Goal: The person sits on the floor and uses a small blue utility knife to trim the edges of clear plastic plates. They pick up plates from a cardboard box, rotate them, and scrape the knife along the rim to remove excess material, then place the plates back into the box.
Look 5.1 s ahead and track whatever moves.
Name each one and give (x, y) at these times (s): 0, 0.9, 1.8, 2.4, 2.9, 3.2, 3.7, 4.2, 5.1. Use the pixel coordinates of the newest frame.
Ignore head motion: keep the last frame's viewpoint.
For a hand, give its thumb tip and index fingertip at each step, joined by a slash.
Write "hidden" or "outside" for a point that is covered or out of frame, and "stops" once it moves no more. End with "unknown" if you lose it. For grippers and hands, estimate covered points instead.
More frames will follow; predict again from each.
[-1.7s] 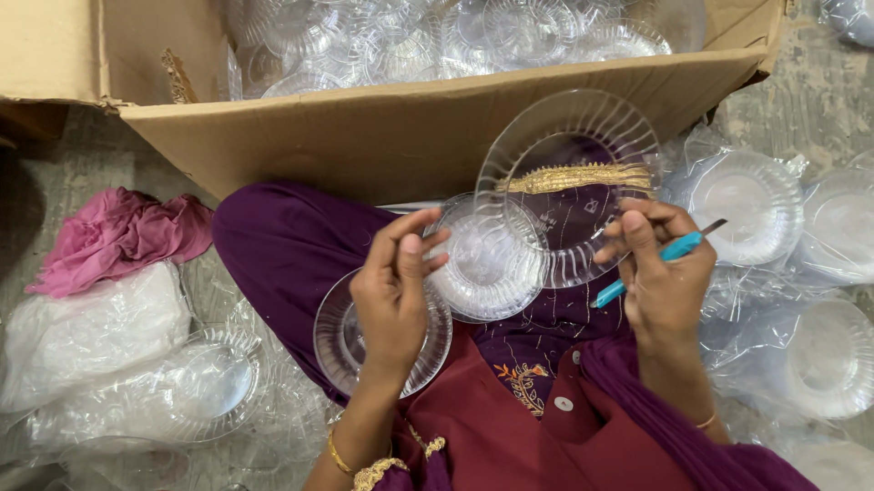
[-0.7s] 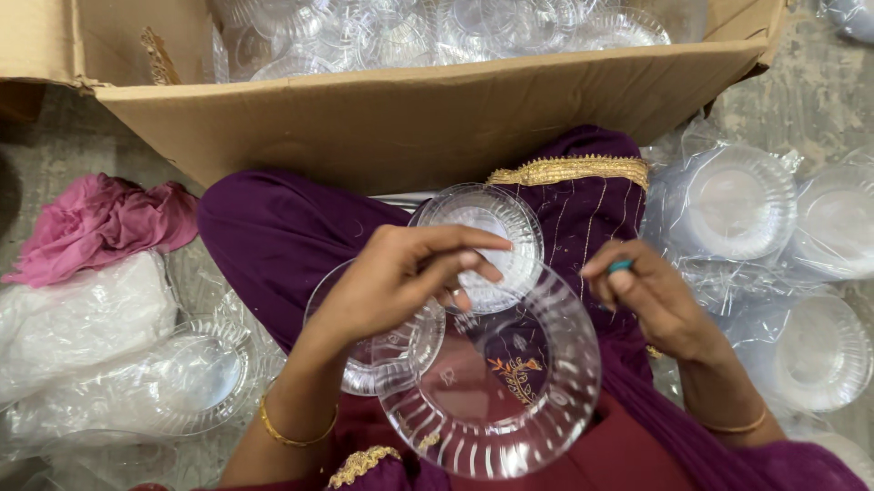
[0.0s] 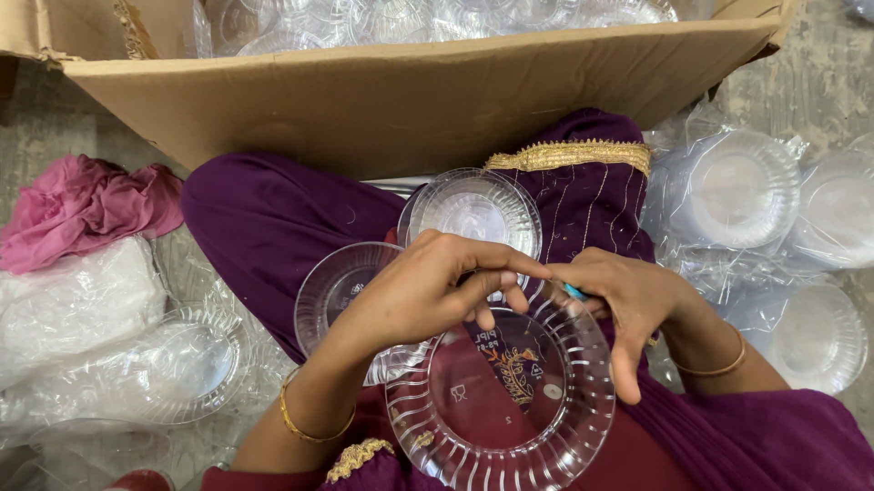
small blue utility knife: (574, 291) (590, 364) (561, 253) (597, 249) (612, 237) (612, 238) (517, 245) (491, 258) (628, 232)
clear plastic plate: (500, 382) (479, 407) (475, 236) (477, 241) (477, 241) (477, 241) hidden hidden hidden
clear plastic plate: (363, 312) (363, 312) (371, 302) (508, 225) (543, 194) (552, 201) (479, 246) (495, 255) (495, 255)
clear plastic plate: hidden hidden hidden (375, 322) (375, 322) (374, 319) (381, 302) (399, 296) (527, 181)
left hand: (498, 278)/(542, 267) (466, 302)/(510, 286) (332, 241)/(324, 237) (421, 246)/(417, 192) (428, 259)/(412, 209) (342, 267)/(335, 250) (342, 257)/(336, 242) (354, 231)/(356, 216) (419, 185)/(417, 153)
right hand: (644, 395)/(522, 281) (610, 419)/(577, 355) (529, 258)/(536, 235) (565, 213)/(560, 217) (596, 194)/(589, 194) (588, 201)/(585, 200) (489, 245)/(488, 234) (464, 256)/(458, 239) (611, 193)/(596, 184)

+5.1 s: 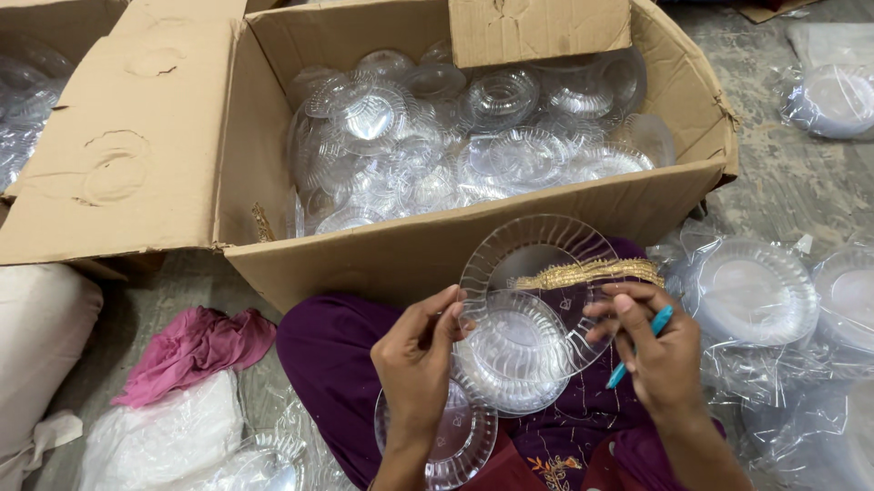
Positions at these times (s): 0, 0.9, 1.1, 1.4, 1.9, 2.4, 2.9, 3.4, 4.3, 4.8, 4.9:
small blue utility knife: (647, 334) (644, 321) (634, 321) (641, 321) (615, 336) (607, 328) (612, 319) (611, 322) (611, 326) (611, 314) (612, 317)
clear plastic plate: (541, 297) (547, 339) (535, 365) (539, 414) (545, 432) (516, 421) (507, 399) (498, 393) (493, 371) (498, 351) (498, 351)
left hand: (457, 308)/(454, 284) (487, 294)/(496, 256) (487, 296)/(515, 266) (512, 313)/(548, 298) (548, 326)/(590, 323) (525, 309)/(567, 297) (488, 294)/(550, 269) (476, 287)/(535, 263) (453, 278)/(508, 247) (453, 264)/(494, 234) (448, 266)/(493, 234)
right hand: (623, 301)/(608, 295) (603, 301)/(591, 287) (612, 314)/(588, 298) (649, 341)/(623, 319) (726, 470)/(594, 317) (679, 454)/(582, 308) (666, 445)/(594, 301) (653, 441)/(614, 327) (626, 406)/(611, 332) (610, 443)/(609, 330) (608, 439)/(609, 330)

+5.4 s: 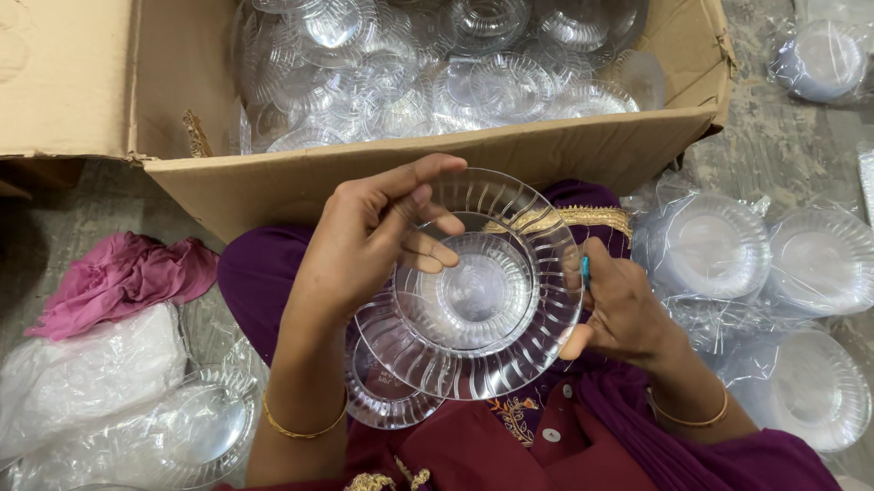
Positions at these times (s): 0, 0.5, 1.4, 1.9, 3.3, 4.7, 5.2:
small blue utility knife: (584, 270) (581, 273) (572, 270) (579, 265) (527, 310) (607, 340) (619, 353)
clear plastic plate: (468, 284) (468, 276) (478, 241) (483, 234) (467, 281) stops
clear plastic plate: (392, 367) (392, 367) (392, 367) (392, 367) (434, 320) (544, 426) (537, 437)
left hand: (421, 188)/(455, 161) (420, 191)/(451, 164) (402, 178)/(420, 148) (406, 179)/(423, 146) (359, 294)/(371, 271) (564, 319)/(562, 354) (558, 326)/(554, 362)
right hand: (563, 353)/(573, 277) (556, 363)/(570, 278) (541, 319)/(566, 274) (552, 303)/(570, 279) (487, 307)/(478, 297) (718, 457)/(590, 365) (703, 466)/(603, 363)

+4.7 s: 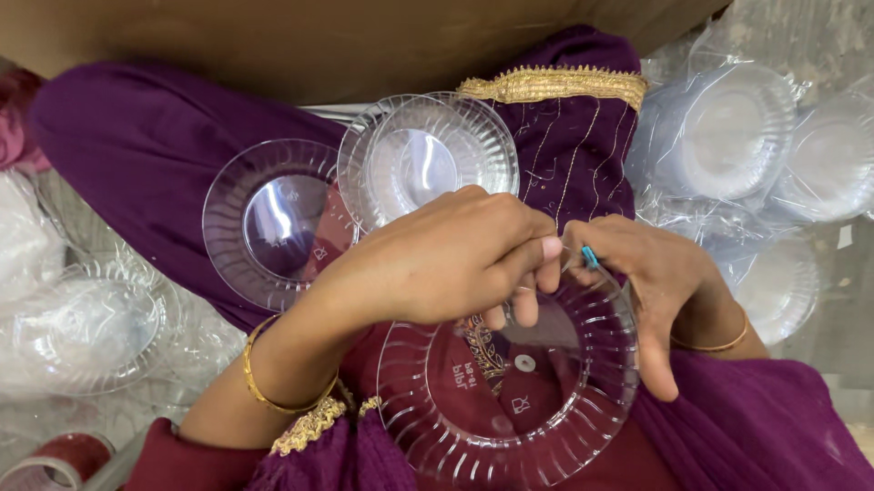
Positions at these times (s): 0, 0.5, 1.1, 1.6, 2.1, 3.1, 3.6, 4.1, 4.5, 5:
small blue utility knife: (589, 256) (598, 272) (594, 310) (579, 291) (581, 278) (574, 314) (589, 312) (571, 321) (564, 373) (561, 378)
clear plastic plate: (507, 366) (497, 375) (466, 384) (458, 357) (449, 367) (447, 388) (430, 376) (423, 381) (413, 384) (411, 384)
left hand: (551, 243)/(539, 282) (542, 253)/(528, 293) (491, 257)/(491, 294) (441, 243)/(468, 240) (463, 245)/(491, 273) (461, 274)/(487, 303) (428, 255)/(456, 286) (411, 258)/(442, 287) (402, 264)/(436, 288) (402, 260)/(438, 279)
right hand: (682, 388)/(563, 283) (664, 396)/(577, 280) (589, 366)/(569, 297) (584, 317)/(562, 298) (596, 289)/(563, 296) (587, 313)/(570, 328) (588, 327)/(564, 340) (579, 342)/(555, 349) (576, 377)/(560, 385) (578, 369)/(554, 374)

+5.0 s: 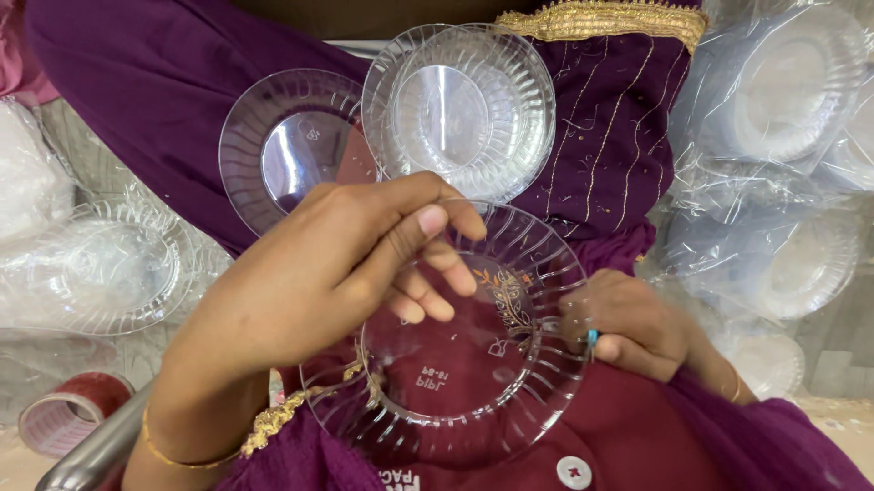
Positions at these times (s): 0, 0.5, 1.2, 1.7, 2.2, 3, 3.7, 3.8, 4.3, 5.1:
small blue utility knife: (593, 338) (603, 155) (576, 189) (654, 159) outside outside outside outside outside outside
clear plastic plate: (447, 334) (512, 98) (494, 110) (494, 110) hidden hidden hidden hidden hidden hidden
clear plastic plate: (309, 160) (323, 170) (448, 224) (551, 111) (468, 115) stops
left hand: (444, 199)/(478, 225) (304, 159)/(269, 98) (361, 162)/(363, 110) (406, 186)/(409, 124) outside outside outside outside outside outside
right hand: (615, 329)/(584, 335) (570, 147)/(587, 126) (526, 173)/(510, 166) (612, 117)/(603, 108) outside outside outside outside outside outside

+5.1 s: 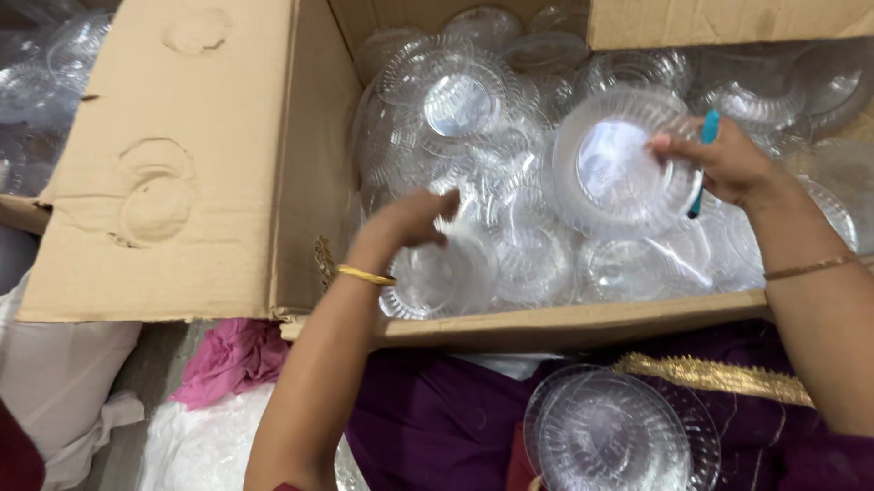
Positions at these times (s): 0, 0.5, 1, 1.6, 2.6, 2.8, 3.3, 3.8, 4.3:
small blue utility knife: (705, 150) (625, 193) (645, 192) (653, 172) outside outside outside outside outside
stack of clear plastic plates: (624, 164) (568, 217) (581, 218) (573, 180) outside outside outside stops
left hand: (451, 244)/(460, 208) (479, 206)/(498, 194) (449, 238)/(454, 229) (472, 134)/(471, 124) outside/(474, 453) outside/(450, 446) outside/(500, 471) outside outside
right hand: (645, 137)/(641, 137) (579, 188)/(567, 154) (582, 190)/(574, 192) (586, 172)/(577, 168) outside outside/(585, 484) outside outside outside

